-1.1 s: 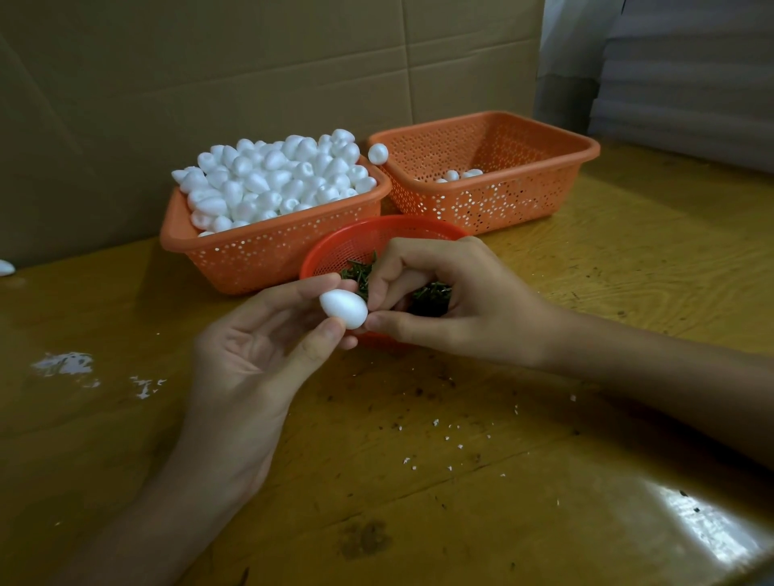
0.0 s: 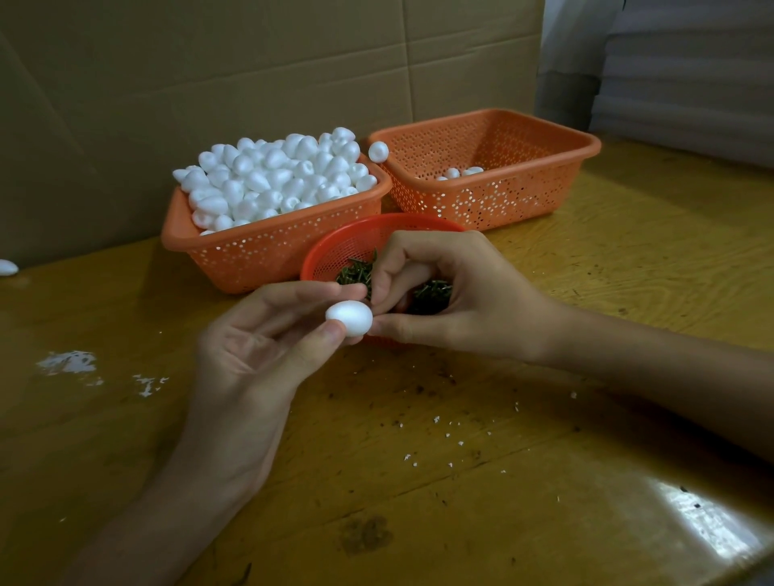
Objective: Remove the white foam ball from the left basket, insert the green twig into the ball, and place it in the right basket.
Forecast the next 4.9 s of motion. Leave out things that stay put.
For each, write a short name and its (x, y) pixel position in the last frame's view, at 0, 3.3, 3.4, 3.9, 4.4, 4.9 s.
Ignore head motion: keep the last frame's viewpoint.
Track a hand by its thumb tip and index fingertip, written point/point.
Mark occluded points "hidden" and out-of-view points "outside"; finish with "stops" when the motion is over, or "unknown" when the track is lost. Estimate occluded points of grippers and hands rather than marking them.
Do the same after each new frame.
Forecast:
white foam ball: (350, 318) (492, 99) (507, 128) (513, 152) hidden hidden
green twig: hidden (504, 118) (523, 137) hidden hidden hidden
right hand: (373, 324)/(384, 293) (502, 130)/(511, 116) (523, 139)/(528, 125) (525, 139)/(531, 134) (492, 154)/(496, 142) (408, 297)/(387, 301)

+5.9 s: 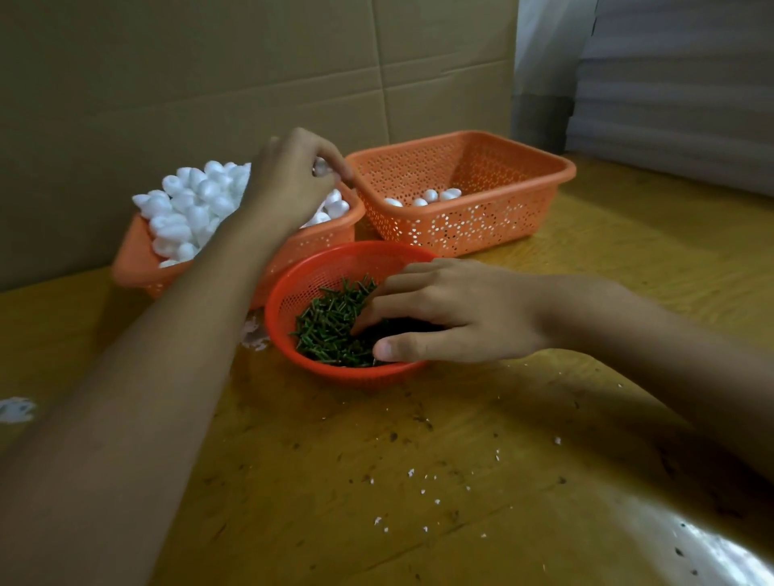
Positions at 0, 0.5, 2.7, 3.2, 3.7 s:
white foam ball: (322, 167) (251, 205) hidden hidden (344, 384)
left hand: (329, 175)/(352, 179) (263, 218)/(265, 189) unknown
right hand: (372, 344)/(355, 329) (383, 332)/(365, 325) (389, 335)/(373, 331) (388, 342)/(367, 334) (391, 319)/(380, 319)

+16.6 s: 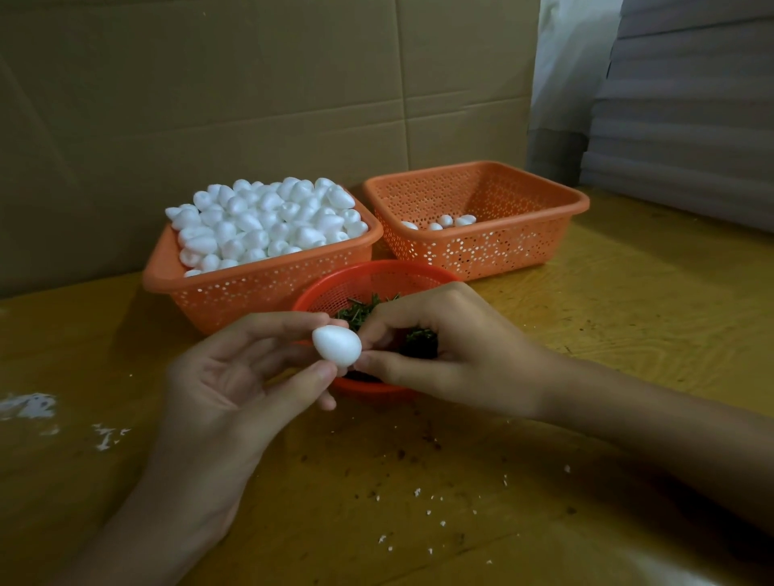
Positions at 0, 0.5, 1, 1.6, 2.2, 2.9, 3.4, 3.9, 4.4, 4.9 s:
white foam ball: hidden (336, 340) (326, 341) (325, 342) (329, 342) (490, 202) (463, 214) (433, 227) stops
right hand: (362, 357)/(361, 357) (364, 352)/(361, 358) (364, 343)/(361, 352) (362, 354)/(361, 354) (365, 352)/(363, 357) (497, 205)/(510, 235) (437, 223)/(444, 243) (374, 345)/(360, 341) (375, 347)/(360, 342) (379, 350)/(363, 342)

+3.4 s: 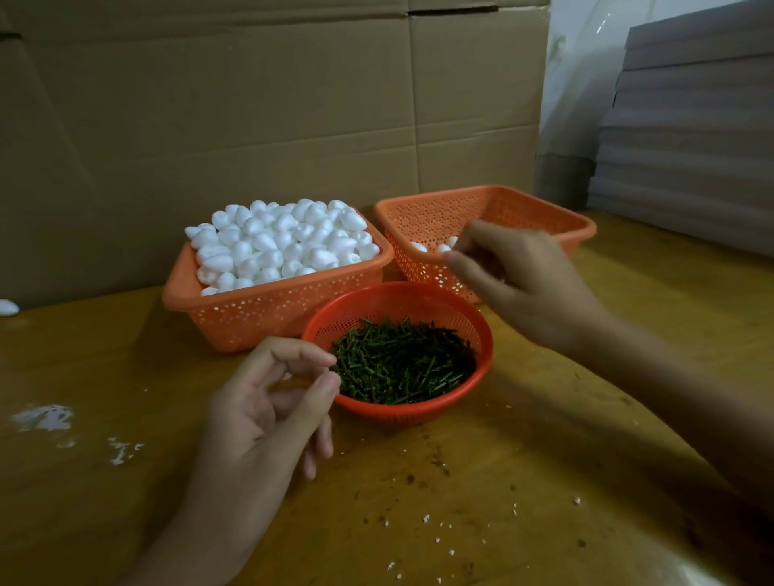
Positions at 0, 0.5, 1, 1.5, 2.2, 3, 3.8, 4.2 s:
white foam ball: (472, 238) (443, 251) stops
white foam ball: hidden hidden hidden (238, 261) (255, 248) (309, 349) (325, 334) (315, 327)
left hand: (341, 383)/(333, 370) (280, 325)/(281, 310) (270, 285)/(273, 285) (255, 283)/(250, 237) (274, 214)/(254, 208) (320, 336)/(324, 322) (328, 348)/(313, 301) (309, 323)/(309, 306)
right hand: (448, 250)/(454, 268) (385, 367)/(370, 362) (385, 369)/(370, 363) (389, 373)/(373, 363) (403, 359)/(393, 348) stops

